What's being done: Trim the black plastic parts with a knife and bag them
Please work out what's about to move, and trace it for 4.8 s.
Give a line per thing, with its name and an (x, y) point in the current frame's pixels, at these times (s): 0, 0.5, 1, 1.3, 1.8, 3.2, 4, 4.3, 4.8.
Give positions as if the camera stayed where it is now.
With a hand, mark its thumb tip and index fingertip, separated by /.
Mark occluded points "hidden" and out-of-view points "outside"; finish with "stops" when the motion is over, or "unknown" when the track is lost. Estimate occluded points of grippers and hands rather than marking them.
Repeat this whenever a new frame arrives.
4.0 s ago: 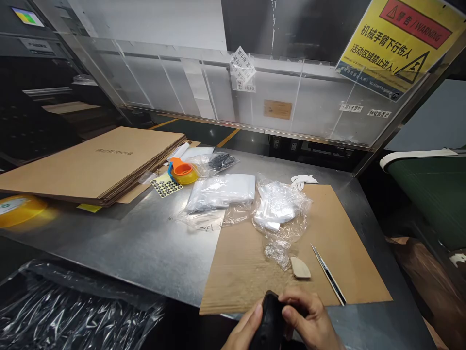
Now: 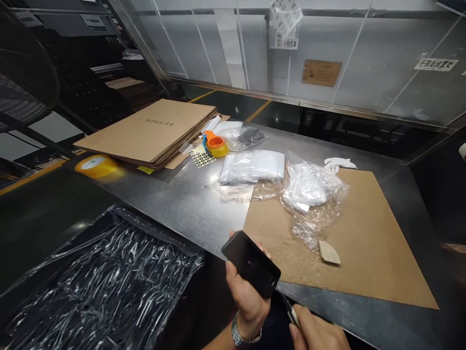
black plastic housing: (251, 263) (243, 267) (247, 263) (255, 263) (256, 265) hidden (291, 284) (295, 308) (298, 310)
metal utility knife: hidden hidden (289, 300) (305, 298) (297, 300) (296, 329) (298, 302) (314, 276) (325, 263)
left hand: (229, 256)/(240, 233) (218, 266)/(221, 238) (228, 256)/(244, 233) (237, 246)/(260, 246) (237, 250)/(245, 229) unknown

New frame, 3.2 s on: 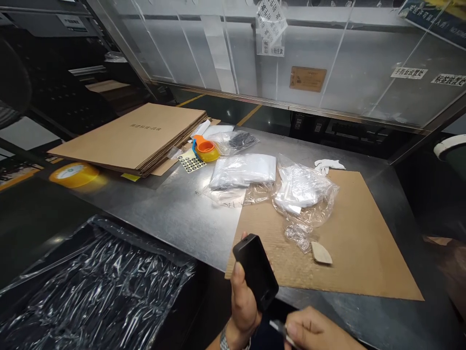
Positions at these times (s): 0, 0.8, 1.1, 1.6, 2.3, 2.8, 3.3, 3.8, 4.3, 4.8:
black plastic housing: hidden (284, 288) (288, 312) (291, 313) (287, 311) (280, 297) (282, 303) (284, 276) (281, 308) (287, 313)
metal utility knife: (287, 333) (290, 305) (304, 277) (313, 263) (312, 273) (306, 305) (322, 285) (322, 302) (313, 296) hidden
right hand: (287, 322)/outside (279, 314)/(291, 315) (288, 287)/(293, 279) (299, 260)/(307, 278) (295, 265)/(297, 275) (293, 337)/(288, 279) (305, 267)/(297, 257) (303, 297)/(301, 280) (314, 298)/(301, 282) unknown

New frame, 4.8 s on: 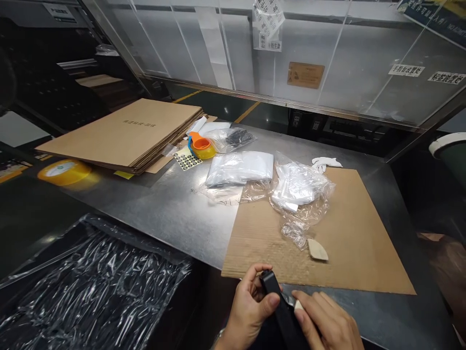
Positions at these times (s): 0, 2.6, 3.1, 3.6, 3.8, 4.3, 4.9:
metal utility knife: hidden hidden (301, 296) (296, 304) (295, 304) (299, 290) (298, 283)
left hand: (280, 296)/(272, 270) (279, 298)/(269, 269) (277, 299)/(270, 272) (281, 303)/(271, 273) (281, 305)/(272, 272) (278, 299)/(273, 275) (282, 303)/(277, 281)

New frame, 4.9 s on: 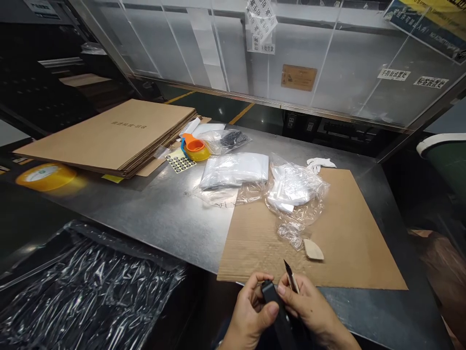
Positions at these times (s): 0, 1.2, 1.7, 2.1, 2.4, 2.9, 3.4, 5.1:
black plastic housing: (279, 314) (290, 295) (303, 302) (307, 307) (310, 311) (311, 312) (311, 314) (281, 293)
metal utility knife: (293, 284) (335, 266) stops
left hand: (278, 304)/(273, 283) (273, 295)/(264, 279) (289, 331)/(285, 305) (294, 347)/(288, 314) outside/(290, 316) outside/(289, 317) outside/(293, 315) (266, 269)/(273, 251)
right hand: (278, 284)/(282, 296) (323, 329)/(303, 281) (336, 299)/(314, 282) (339, 301)/(319, 286) (342, 306)/(322, 287) (340, 299)/(321, 288) (337, 295)/(319, 289) unknown

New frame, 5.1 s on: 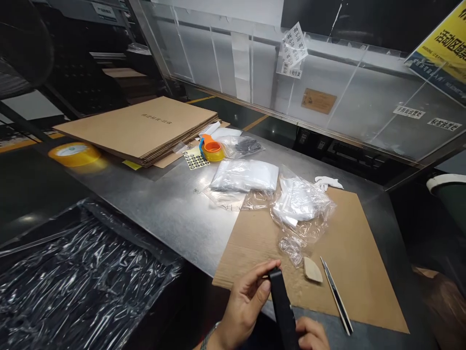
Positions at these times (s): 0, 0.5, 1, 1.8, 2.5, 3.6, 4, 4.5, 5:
black plastic housing: (282, 309) (281, 312) (285, 341) outside outside stops
left hand: (270, 282)/(278, 264) (272, 291)/(278, 267) (285, 331)/(293, 295) (289, 345)/(297, 302) outside/(299, 306) stops

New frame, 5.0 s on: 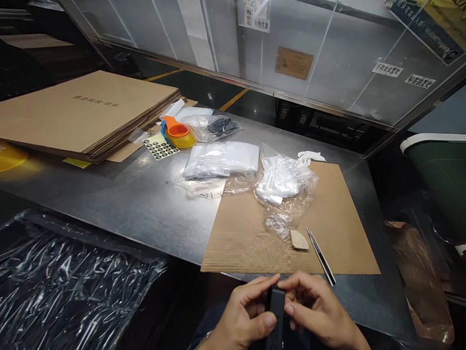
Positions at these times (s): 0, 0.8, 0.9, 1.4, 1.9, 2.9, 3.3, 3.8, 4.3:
black plastic housing: (275, 318) (275, 316) (270, 306) (246, 243) (267, 248) (267, 248) (271, 250) (270, 259) (269, 249)
left hand: (273, 319)/(282, 277) (270, 318)/(283, 276) (268, 307)/(276, 273) (247, 250)/(238, 246) (271, 266)/(263, 245) (256, 264)/(260, 254) (249, 261)/(253, 251) (247, 269)/(252, 257) (250, 266)/(254, 254)
right hand: (284, 309)/(278, 293) (284, 295)/(275, 288) (285, 285)/(273, 280) (298, 217)/(293, 216) (281, 193)/(283, 188) (279, 205)/(283, 210) (271, 239)/(272, 249) (268, 246)/(263, 253) (271, 240)/(273, 249)

